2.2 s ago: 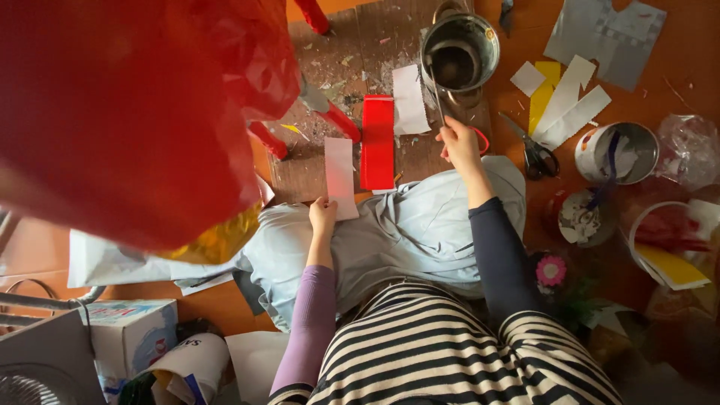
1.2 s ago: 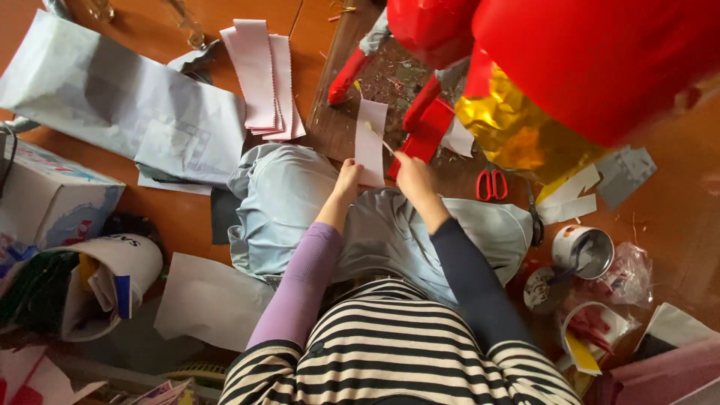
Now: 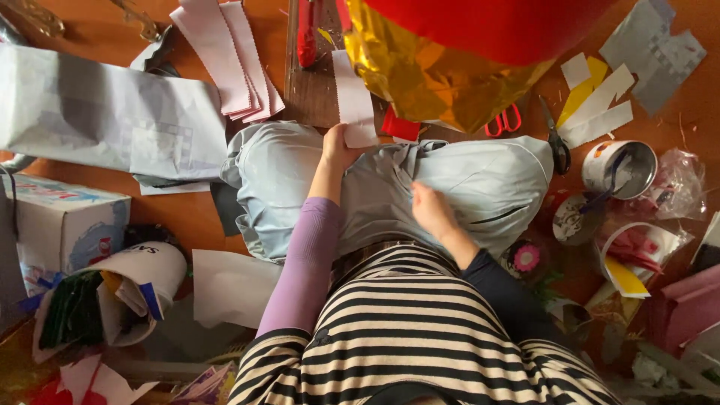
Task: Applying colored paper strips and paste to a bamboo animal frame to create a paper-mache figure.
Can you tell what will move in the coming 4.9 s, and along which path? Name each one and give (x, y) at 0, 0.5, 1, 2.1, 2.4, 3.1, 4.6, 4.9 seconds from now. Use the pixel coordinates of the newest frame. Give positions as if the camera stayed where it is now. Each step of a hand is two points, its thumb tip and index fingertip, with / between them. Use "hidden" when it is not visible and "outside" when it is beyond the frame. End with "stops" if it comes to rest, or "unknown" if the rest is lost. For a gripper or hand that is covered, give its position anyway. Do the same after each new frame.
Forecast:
thin paste brush: (405, 177) hidden hidden (381, 159) (497, 63) (524, 59) stops
red paper strip with white back: (353, 99) (355, 132) (356, 132) (360, 92) (345, 97) (342, 110) outside outside
left hand: (347, 122)/(359, 120) (345, 126)/(355, 120) (343, 124)/(352, 120) (339, 91)/(358, 82) (327, 94)/(349, 82) (339, 121)/(376, 113) outside outside
right hand: (413, 189)/(410, 182) (366, 110)/(364, 97) (391, 120)/(388, 119) (406, 188)/(399, 170) (498, 96)/(498, 89) (367, 134)/(364, 125) outside outside

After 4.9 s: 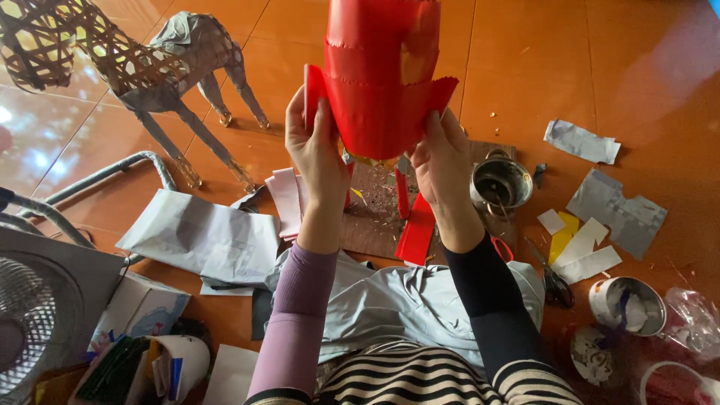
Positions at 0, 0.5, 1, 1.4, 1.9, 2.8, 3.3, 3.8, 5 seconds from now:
red paper strip with white back: (377, 119) (374, 124) (372, 126) (370, 131) (369, 129) (372, 133) (364, 135) stops
left hand: (318, 101)/(313, 83) (323, 90)/(314, 69) (334, 90)/(325, 68) (341, 95)/(336, 73) (349, 99)/(347, 75) (300, 115)/(326, 78) (296, 105)/(342, 84) (287, 106)/(331, 77) (364, 212)/(363, 202)
right hand: (435, 114)/(422, 101) (428, 115)/(415, 100) (425, 113)/(415, 113) (416, 110)/(411, 115) (401, 104)/(402, 92) (418, 138)/(439, 96) (403, 132)/(415, 94) (434, 130)/(436, 93) (487, 296)/(468, 283)

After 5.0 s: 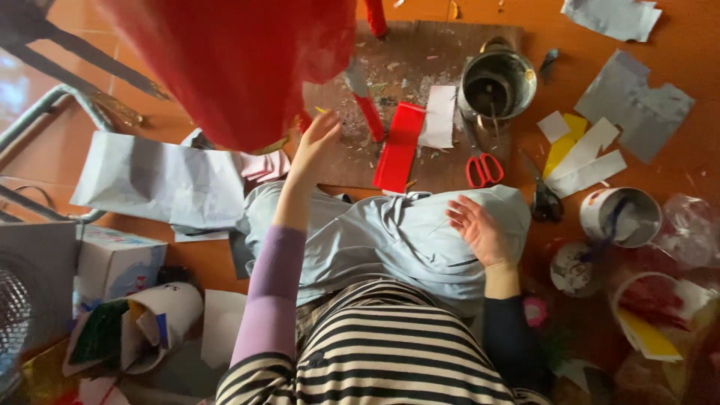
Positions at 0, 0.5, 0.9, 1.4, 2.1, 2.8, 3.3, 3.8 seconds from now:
red paper-mache horse: (248, 51) (250, 39) (229, 38) (370, 61) (369, 63) (344, 95) (339, 71) (328, 114)
red paper strip with white back: (242, 118) (186, 143) (148, 185) hidden hidden hidden hidden hidden
left hand: (337, 124)/(334, 110) (356, 73)/(350, 65) (329, 90)/(329, 87) (310, 132)/(319, 121) (320, 69)/(321, 64) (310, 74)/(311, 79) (301, 104)/(304, 113) (282, 152)/(295, 133)
right hand: (485, 206)/(464, 192) (493, 151)/(485, 149) (498, 129)/(498, 118) (447, 141)/(454, 125) (447, 135)/(463, 127) (449, 128)/(450, 132) (452, 131)/(463, 120) (476, 97)/(482, 84)

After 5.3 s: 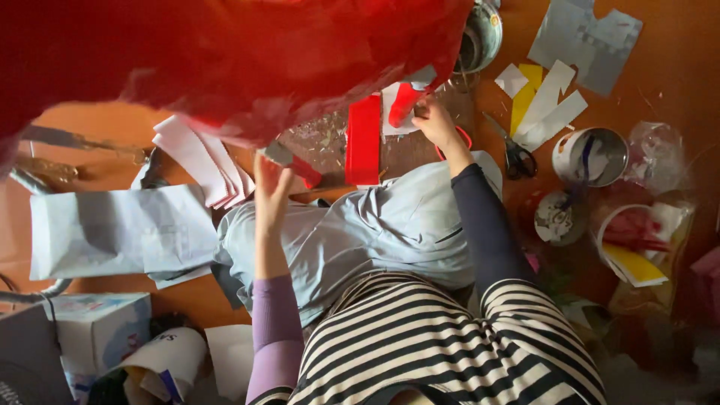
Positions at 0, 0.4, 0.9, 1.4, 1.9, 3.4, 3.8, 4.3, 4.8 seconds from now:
red paper-mache horse: (281, 56) (302, 45) (331, 69) (346, 76) (339, 70) (333, 75) (342, 1) stops
left hand: (286, 166)/(272, 148) (286, 162)/(266, 136) (275, 97)/(257, 65) (226, 117)/(212, 88) (281, 111)/(273, 91) (316, 167)/(298, 151) (331, 196)/(325, 189) (352, 186)/(350, 179) (345, 185)/(348, 181)
right hand: (412, 120)/(410, 100) (404, 125)/(410, 102) (404, 95)/(415, 92) (394, 90)/(399, 101) (409, 87)/(417, 87) (409, 122)/(418, 98) (365, 197)/(364, 180) (366, 196)/(365, 182) (373, 180)/(378, 177)

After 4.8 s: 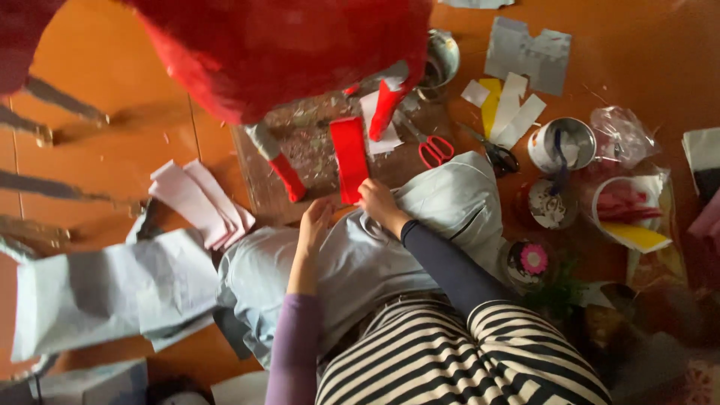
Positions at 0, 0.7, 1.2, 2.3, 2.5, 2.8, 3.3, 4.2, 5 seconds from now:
thin paste brush: hidden hidden hidden (464, 80) (364, 158) (338, 195) (361, 152) (377, 112) (373, 154)
red paper strip with white back: (350, 159) (334, 167) (306, 168) (334, 185) (336, 178) (342, 171) (348, 176) (360, 180) (282, 145)
left hand: (330, 206)/(334, 202) (316, 191)/(306, 175) (299, 170)/(305, 167) (312, 177)/(315, 163) (312, 178)/(313, 164) (321, 187)/(314, 162) (332, 193)/(330, 164) (363, 212)/(370, 198) (275, 156)/(279, 143)
right hand: (358, 198)/(362, 195) (350, 171)/(347, 166) (385, 126)/(381, 113) (457, 142)/(449, 135) (415, 187)/(405, 184) (386, 208)/(379, 200) (402, 184)/(394, 182) (380, 163)/(380, 168) (396, 181)/(391, 165)

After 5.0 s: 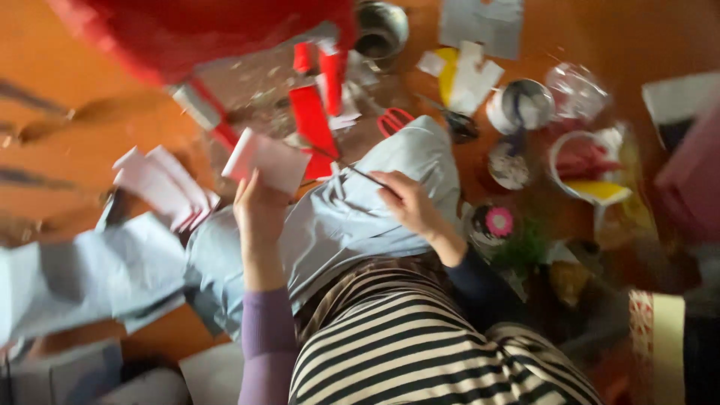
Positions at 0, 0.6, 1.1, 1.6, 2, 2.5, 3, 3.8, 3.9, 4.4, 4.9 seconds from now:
thin paste brush: (349, 169) (326, 196) (390, 70) (418, 64) stops
red paper strip with white back: (268, 161) (262, 163) (283, 175) (308, 187) (306, 165) (250, 116) (259, 136) (199, 143) (207, 155) (255, 147) (253, 141)
left hand: (257, 174)/(261, 161) (249, 174)/(259, 153) (263, 182)/(277, 166) (280, 177)/(306, 167) (280, 172)/(298, 159) (244, 156)/(207, 139) (261, 144)/(241, 139) (226, 158)/(204, 143) (210, 169)/(199, 164) (258, 163)/(243, 156) (262, 144)/(249, 142)
right hand: (378, 192)/(372, 176) (368, 212)/(355, 197) (414, 105)/(412, 98) (353, 164)/(346, 166) (302, 157)/(289, 145) (265, 115)/(262, 105) (258, 123)/(253, 122) (230, 144)/(224, 129) (230, 144)/(222, 125) (279, 146)/(270, 149) (275, 141)/(270, 134)

